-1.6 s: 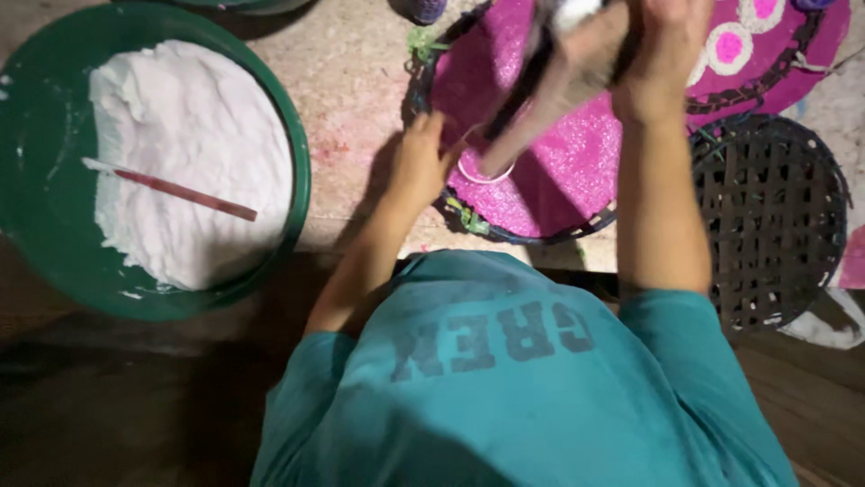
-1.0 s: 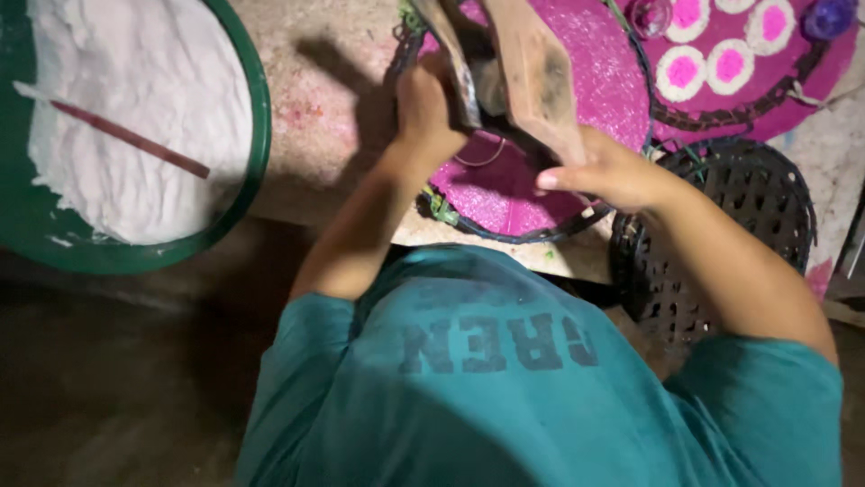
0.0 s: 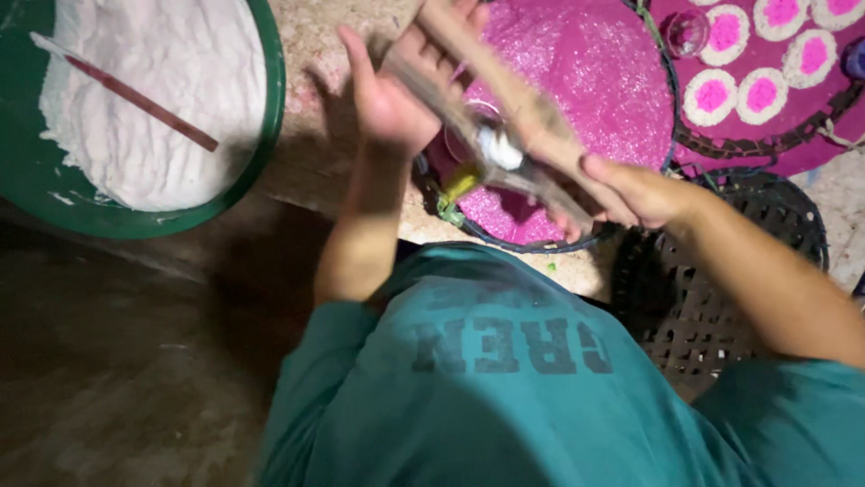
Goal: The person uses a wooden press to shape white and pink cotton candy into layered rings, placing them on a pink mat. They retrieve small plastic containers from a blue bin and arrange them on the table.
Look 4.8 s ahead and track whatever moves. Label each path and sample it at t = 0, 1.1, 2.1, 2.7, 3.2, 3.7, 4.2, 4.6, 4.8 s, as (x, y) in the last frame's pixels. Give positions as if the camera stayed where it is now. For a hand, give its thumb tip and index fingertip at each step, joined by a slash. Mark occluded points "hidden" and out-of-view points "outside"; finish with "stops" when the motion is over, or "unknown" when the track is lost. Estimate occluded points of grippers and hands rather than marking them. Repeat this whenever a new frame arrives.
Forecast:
wooden press with brass nozzle: (507, 135) (491, 77) (526, 81) (628, 102) (644, 132) (665, 146) (512, 123) (520, 258) (425, 148)
thin white ring mold: (473, 129) (473, 129) (473, 129) (481, 132) (477, 129) (483, 99) outside stops
left hand: (366, 50)/(450, 22) outside/(384, 13) (435, 66)/(465, 83) (480, 174)/(483, 88) (482, 159)/(498, 120) (489, 142)/(473, 53) (542, 193)/(604, 120) (506, 245)/(521, 211) (432, 199)/(444, 169)
right hand: (599, 162)/(559, 201) (536, 100)/(550, 110) (576, 105)/(577, 139) (664, 159)/(615, 168) (667, 192)/(617, 177) (678, 210)/(630, 193) (602, 191)/(666, 118) (635, 266)/(631, 212) (627, 146)/(658, 92)

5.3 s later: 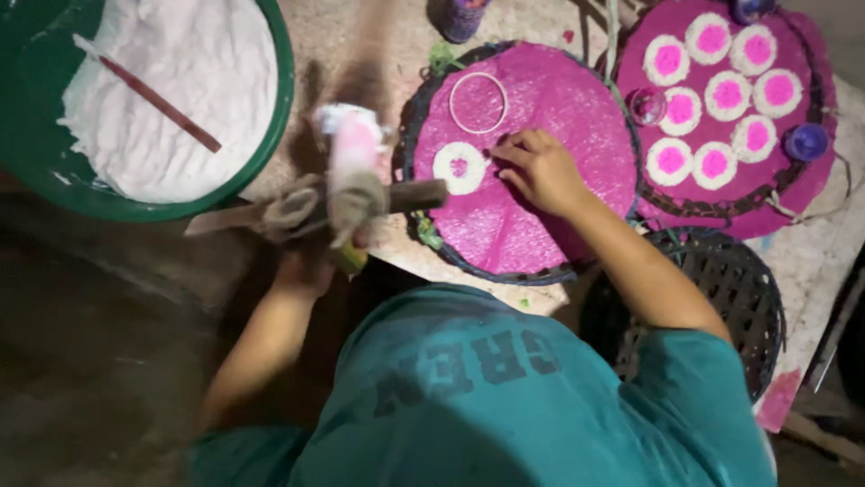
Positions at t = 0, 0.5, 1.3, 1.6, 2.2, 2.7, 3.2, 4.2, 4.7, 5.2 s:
wooden press with brass nozzle: (331, 196) (111, 154) (17, 66) (19, 72) outside (113, 14) outside (112, 5) (118, 9) (100, 26)
reddish-brown wooden spatula: (151, 96) (151, 96) outside outside (42, 15) outside outside outside outside outside
left hand: (337, 223)/(352, 220) (148, 194)/(163, 186) (78, 87)/(71, 76) (83, 92)/(68, 77) (7, 36)/outside (134, 23)/outside outside (133, 11)/outside (148, 42)/outside (132, 35)/outside
right hand: (503, 174)/(496, 155) (444, 90)/(446, 87) outside outside (172, 52)/(141, 34) outside outside outside outside outside

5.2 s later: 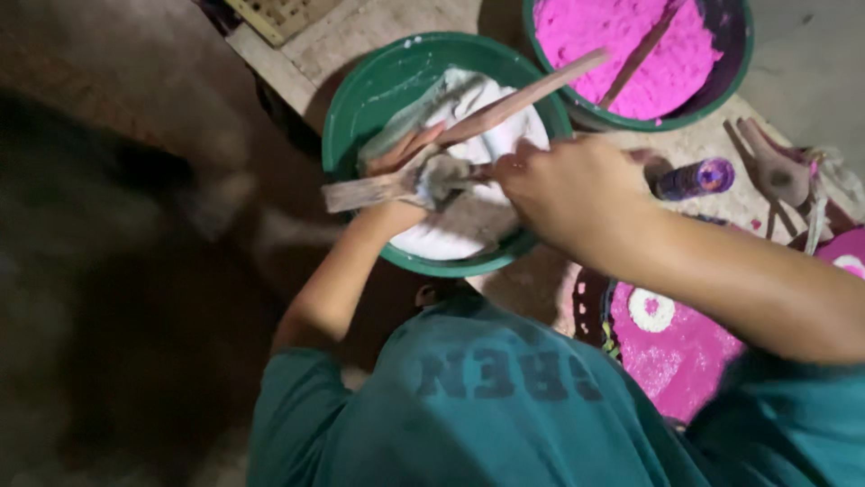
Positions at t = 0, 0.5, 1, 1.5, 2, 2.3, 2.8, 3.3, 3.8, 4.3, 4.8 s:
wooden press with brass nozzle: (432, 173) (412, 149) (418, 140) (449, 134) (591, 325) (614, 386) (701, 438) (725, 447) (731, 461) outside (730, 459)
thin white ring mold: (728, 334) (728, 334) (728, 334) (728, 334) (728, 334) (728, 334) (728, 334) (728, 334) (728, 334) (728, 334) (673, 351)
woven tray with pink mat: (689, 345) (689, 345) (689, 345) (689, 345) (689, 345) (689, 345) (646, 363) (682, 372) (654, 353) (754, 377) (754, 377)
reddish-brown wooden spatula: (480, 174) (456, 142) (484, 179) (509, 207) stops
left hand: (449, 184)/(439, 131) (437, 152)/(414, 119) (445, 153)/(415, 104) (458, 182)/(466, 172) (556, 338)/(578, 311) (565, 435)/(603, 421) (596, 279)/(604, 262) (524, 339)/(525, 287) (545, 267)/(557, 258) (545, 352)/(577, 296) (562, 367)/(616, 310)
right hand: (532, 195)/(533, 184) (515, 191)/(489, 149) (501, 199)/(492, 169) (525, 217)/(538, 165) (689, 394)/(772, 361) (642, 437)/(721, 427) outside/(640, 445) outside/(670, 439) outside/(677, 449) outside/(690, 460) outside/(665, 449)

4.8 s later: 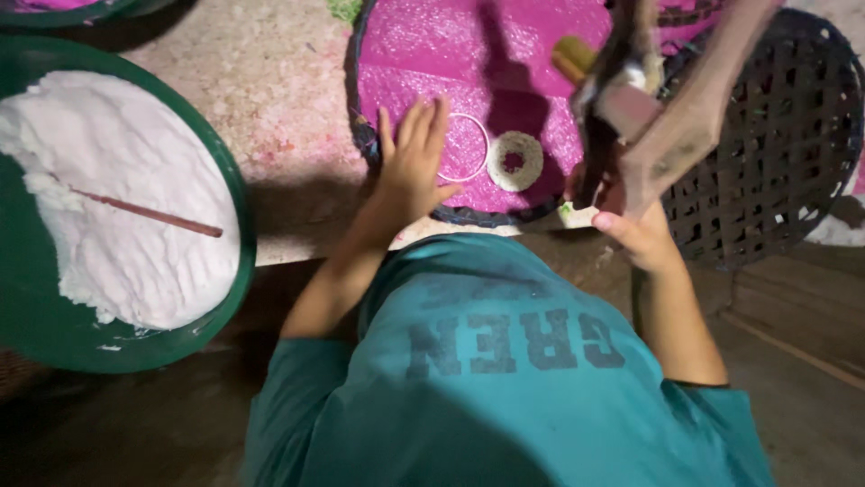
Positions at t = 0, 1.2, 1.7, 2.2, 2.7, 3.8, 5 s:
wooden press with brass nozzle: (638, 115) (508, 109) (526, 95) (514, 110) (547, 88) (627, 48) (451, 54)
thin white ring mold: (457, 147) (478, 143) (478, 143) (478, 143) (478, 143) (451, 69) (392, 111)
left hand: (464, 188)/(437, 94) (345, 23)/(381, 18) (377, 1)/(420, 8) (377, 9)/(404, 26) (441, 41)/(482, 57) (461, 110)/(437, 4) (301, 1)/(326, 5)
right hand: (602, 226)/(588, 163) (582, 129)/(577, 172) (582, 127)/(582, 134) (570, 133)/(578, 173) (605, 126)/(590, 137) (680, 120)/(604, 128) (495, 64)/(535, 115)

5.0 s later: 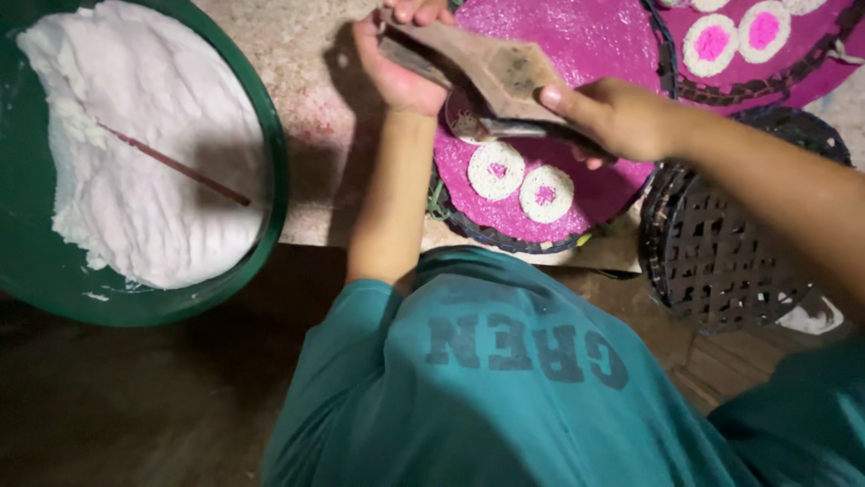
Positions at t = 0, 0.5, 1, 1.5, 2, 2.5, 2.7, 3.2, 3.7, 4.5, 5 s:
wooden press with brass nozzle: (503, 78) (479, 66) (489, 60) (521, 30) (608, 100) (484, 211) (508, 317) (492, 308) (145, 162) (43, 151) (34, 144)
thin white ring mold: (472, 115) (472, 115) (472, 115) (435, 135) (431, 135) outside stops
reddish-brown wooden spatula: (166, 161) (166, 161) (166, 161) (166, 161) (166, 161) (166, 161) (166, 161) (166, 161) (166, 161) (83, 75) (124, 93)
right hand: (547, 93)/(574, 147) (522, 91)/(542, 128) (535, 80)/(561, 113) (558, 64)/(558, 98) (648, 154)/(590, 153) (564, 271)/(580, 196) (567, 283)/(560, 234) (624, 287)/(605, 236) (193, 12)/outside (173, 67)/(122, 47) (173, 66)/(172, 69)

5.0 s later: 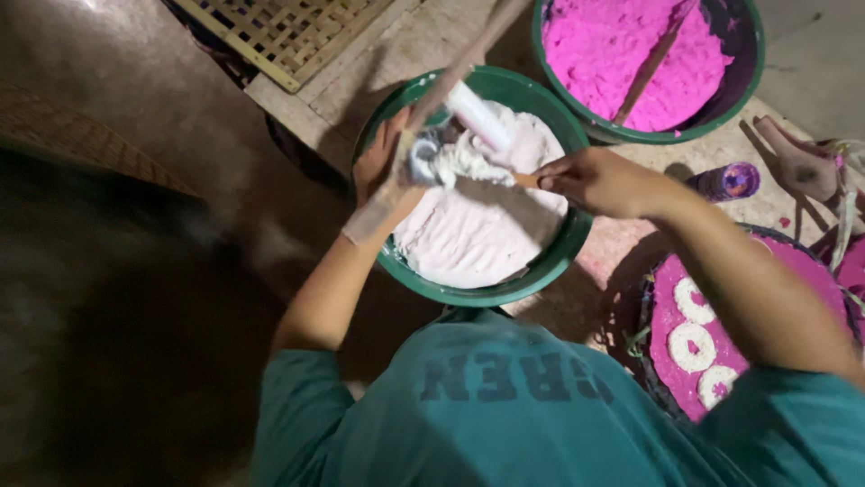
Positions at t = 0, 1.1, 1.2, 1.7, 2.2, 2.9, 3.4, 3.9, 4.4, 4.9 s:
wooden press with brass nozzle: (419, 146) (427, 133) (420, 133) (442, 181) (429, 182) (410, 136) (386, 109) (583, 246) (612, 370) (729, 431)
woven tray with pink mat: (743, 338) (743, 338) (743, 338) (743, 338) (743, 338) (743, 338) (743, 338) (743, 338) (743, 338) (623, 340)
reddish-brown wooden spatula: (514, 179) (489, 165) (477, 182) (480, 180) (483, 178) (462, 197) (470, 206) (420, 183) stops
left hand: (421, 139)/(415, 107) (438, 142)/(419, 105) (435, 136)/(411, 90) (453, 182)/(449, 135) (446, 198)/(441, 150) (429, 141)/(411, 98) (410, 120)/(374, 84) (542, 288)/(570, 260) (589, 412)/(618, 391) (602, 271)/(605, 262)
right hand: (535, 182)/(523, 177) (507, 191)/(498, 158) (497, 205)/(485, 173) (493, 203)/(492, 192) (542, 183)/(530, 180) (480, 210)/(470, 182) (491, 228)/(476, 203) (749, 217)/(734, 130) (649, 420)/(698, 389) outside/(682, 435)

